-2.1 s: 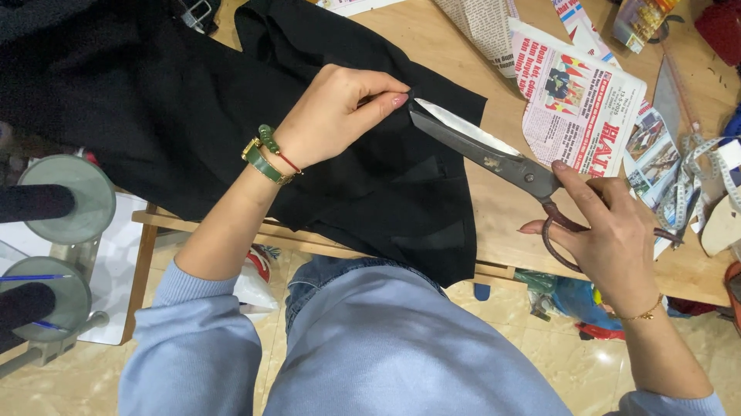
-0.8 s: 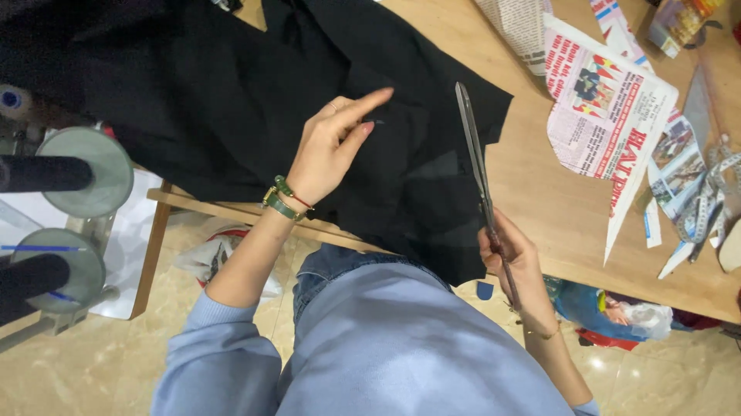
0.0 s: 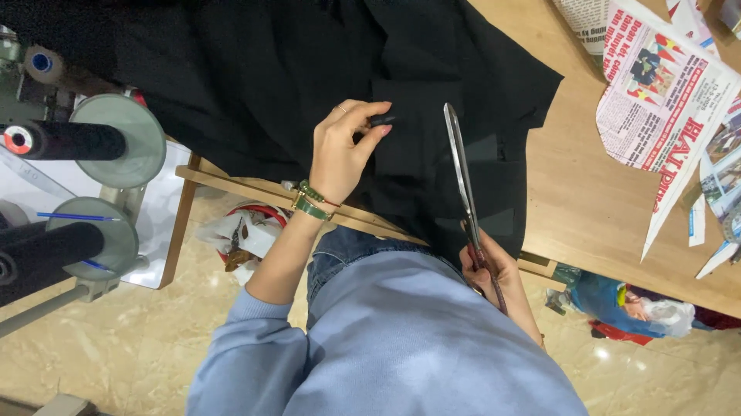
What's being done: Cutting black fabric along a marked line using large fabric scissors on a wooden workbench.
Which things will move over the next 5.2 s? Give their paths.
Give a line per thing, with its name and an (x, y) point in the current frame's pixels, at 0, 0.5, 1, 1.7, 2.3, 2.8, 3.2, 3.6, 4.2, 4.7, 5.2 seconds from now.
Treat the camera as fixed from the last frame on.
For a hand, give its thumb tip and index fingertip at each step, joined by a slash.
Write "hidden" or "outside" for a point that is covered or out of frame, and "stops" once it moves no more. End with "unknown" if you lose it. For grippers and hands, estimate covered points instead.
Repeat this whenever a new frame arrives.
large metal fabric scissors: (471, 220) (448, 226) (453, 226) (461, 228) (464, 230) (472, 234) (472, 235) (461, 232) stops
black fabric garment piece: (345, 102) (347, 102) (361, 99) (363, 98) (364, 99) (369, 97) (369, 95) (364, 96) stops
left hand: (387, 126)/(389, 105) (392, 128)/(392, 118) (407, 132)/(409, 119) (410, 136)/(411, 122) (410, 135)/(413, 120) (408, 131)/(425, 125) (408, 129)/(421, 108) (415, 132)/(399, 125) (415, 135)/(415, 128) stops
right hand: (470, 270)/(468, 222) (478, 279)/(437, 236) (484, 277)/(447, 230) (491, 276)/(454, 231) (495, 279)/(461, 231) (510, 286)/(465, 233) (485, 289)/(469, 235) (462, 293)/(471, 237) (490, 281)/(456, 233) (486, 282)/(458, 232) (469, 284)/(459, 234)

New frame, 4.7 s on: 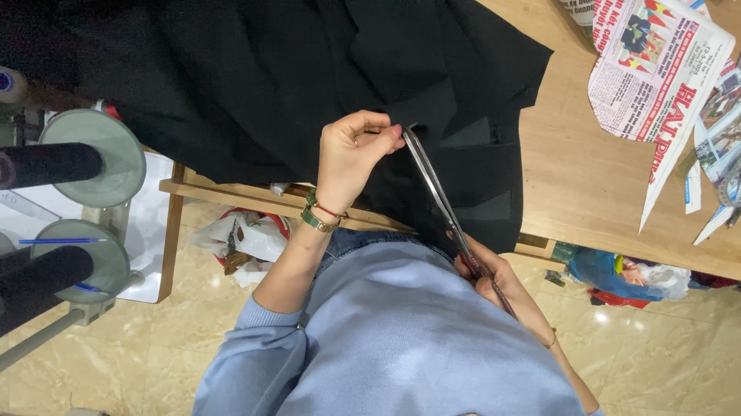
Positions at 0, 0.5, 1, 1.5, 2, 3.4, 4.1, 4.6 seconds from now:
large metal fabric scissors: (454, 224) (453, 225) (450, 222) (453, 221) (456, 221) (454, 226) (515, 211) (565, 198)
black fabric garment piece: (338, 98) (338, 98) (336, 97) (335, 95) (336, 95) (338, 95) (346, 94) (360, 99)
left hand: (400, 132)/(397, 124) (402, 132)/(398, 124) (402, 130)/(399, 120) (402, 122)/(403, 118) (400, 124)/(402, 116) (404, 133)/(403, 123) (464, 133)/(472, 90) (483, 93)/(476, 106)
right hand: (482, 276)/(451, 225) (465, 278)/(452, 226) (454, 275)/(453, 235) (475, 269)/(447, 231) (475, 265)/(453, 219) (482, 278)/(441, 223) (521, 271)/(513, 205) (553, 266)/(590, 188)

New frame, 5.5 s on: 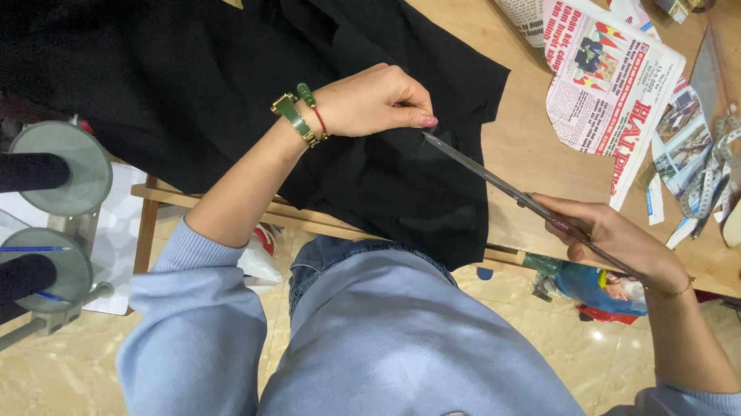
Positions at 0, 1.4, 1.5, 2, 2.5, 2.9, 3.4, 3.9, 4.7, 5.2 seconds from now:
large metal fabric scissors: (529, 202) (520, 189) (500, 193) (435, 207) (415, 214) (416, 203) (419, 184) (419, 184) (419, 177) (414, 191)
black fabric garment piece: (310, 113) (306, 114) (304, 113) (296, 113) (278, 109) (279, 115) (284, 113) (278, 114) stops
left hand: (435, 123)/(414, 134) (253, 1)/(262, 3) (244, 26)/(254, 16) (282, 31)/(267, 54) (310, 105)/(299, 48) (306, 126)/(292, 81) (316, 132)/(301, 95) (319, 137)/(295, 91) (273, 131)/(283, 106) (272, 136)/(228, 94)
right hand: (553, 249)/(530, 198) (539, 227)/(502, 192) (520, 231)/(483, 195) (453, 244)/(426, 206) (440, 254)/(403, 230) (404, 259)/(425, 192) (413, 222)/(435, 175) (413, 222)/(434, 173) (411, 234)/(431, 178) (411, 250)/(426, 193)

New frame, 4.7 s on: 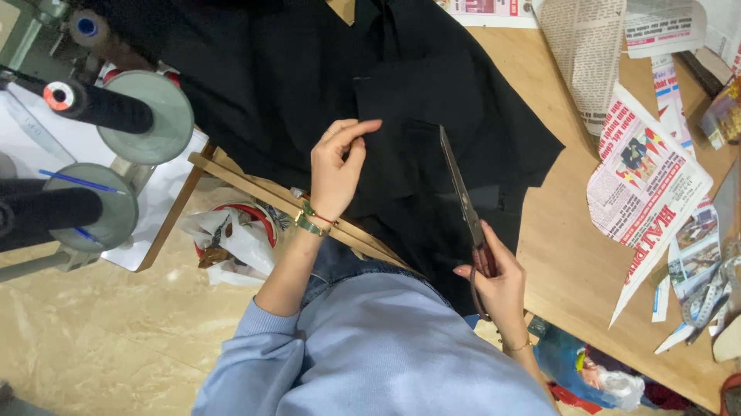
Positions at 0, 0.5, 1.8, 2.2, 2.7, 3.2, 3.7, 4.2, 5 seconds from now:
large metal fabric scissors: (471, 217) (460, 229) (443, 226) (440, 239) (445, 242) (438, 247) (442, 247) (466, 245) (440, 243)
left hand: (360, 140)/(379, 121) (354, 143)/(330, 95) (356, 156)/(356, 148) (380, 163)/(378, 145) (376, 171)/(385, 149) (384, 164)/(384, 155) (384, 170)/(391, 164) (390, 152)/(389, 146) (377, 160)/(386, 148)
right hand: (449, 268)/(483, 221) (443, 283)/(471, 233) (440, 282)/(456, 234) (439, 294)/(446, 246) (443, 291)/(449, 246) (450, 291)/(438, 248) (458, 288)/(437, 244) (485, 292)/(451, 249) (466, 287)/(428, 246)

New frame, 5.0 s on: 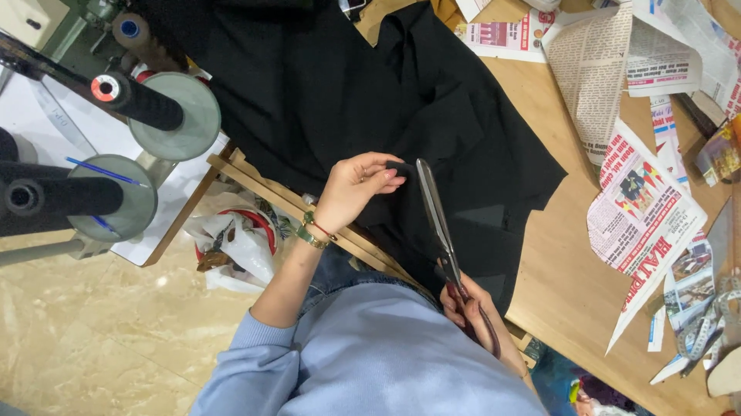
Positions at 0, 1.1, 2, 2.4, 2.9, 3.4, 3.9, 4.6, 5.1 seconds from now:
large metal fabric scissors: (449, 257) (442, 264) (453, 271) (453, 271) (451, 272) (445, 266) stops
left hand: (393, 173)/(402, 163) (398, 175)/(403, 170) (400, 174)/(415, 168) (405, 172)/(414, 165) (404, 171)/(420, 168) (398, 166)/(402, 172) (403, 172)/(402, 176) (406, 175)/(406, 176) (408, 173)/(409, 175)
right hand: (474, 299)/(436, 259) (465, 311)/(435, 263) (487, 324)/(436, 286) (486, 324)/(439, 305) (462, 324)/(450, 273) (442, 314)/(448, 263) (468, 318)/(444, 268) (460, 319)/(444, 268) (450, 313)/(444, 273)

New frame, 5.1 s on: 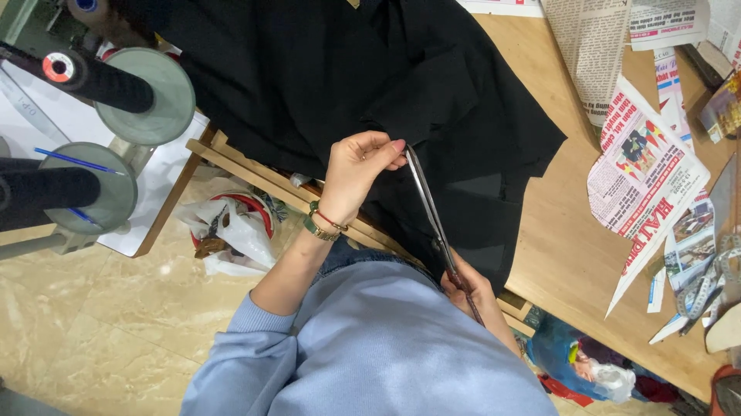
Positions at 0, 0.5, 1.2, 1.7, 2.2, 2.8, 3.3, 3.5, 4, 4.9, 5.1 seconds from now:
large metal fabric scissors: (443, 240) (442, 230) (437, 216) (436, 212) (434, 214) (446, 215) stops
black fabric garment piece: (369, 119) (364, 113) (358, 107) (363, 110) (360, 107) (355, 109) stops
left hand: (400, 145)/(402, 148) (392, 140)/(377, 137) (377, 127)/(377, 136) (370, 129)/(357, 134) (371, 129)/(371, 138) (387, 125)/(381, 142) (388, 126)/(382, 138) (385, 126)/(379, 133) stops
right hand: (450, 287)/(443, 247) (447, 274)/(454, 235) (447, 256)/(446, 219) (447, 254)/(443, 215) (442, 258)/(440, 217) (451, 260)/(451, 216) (448, 261)/(450, 215) (452, 259)/(446, 216) stops

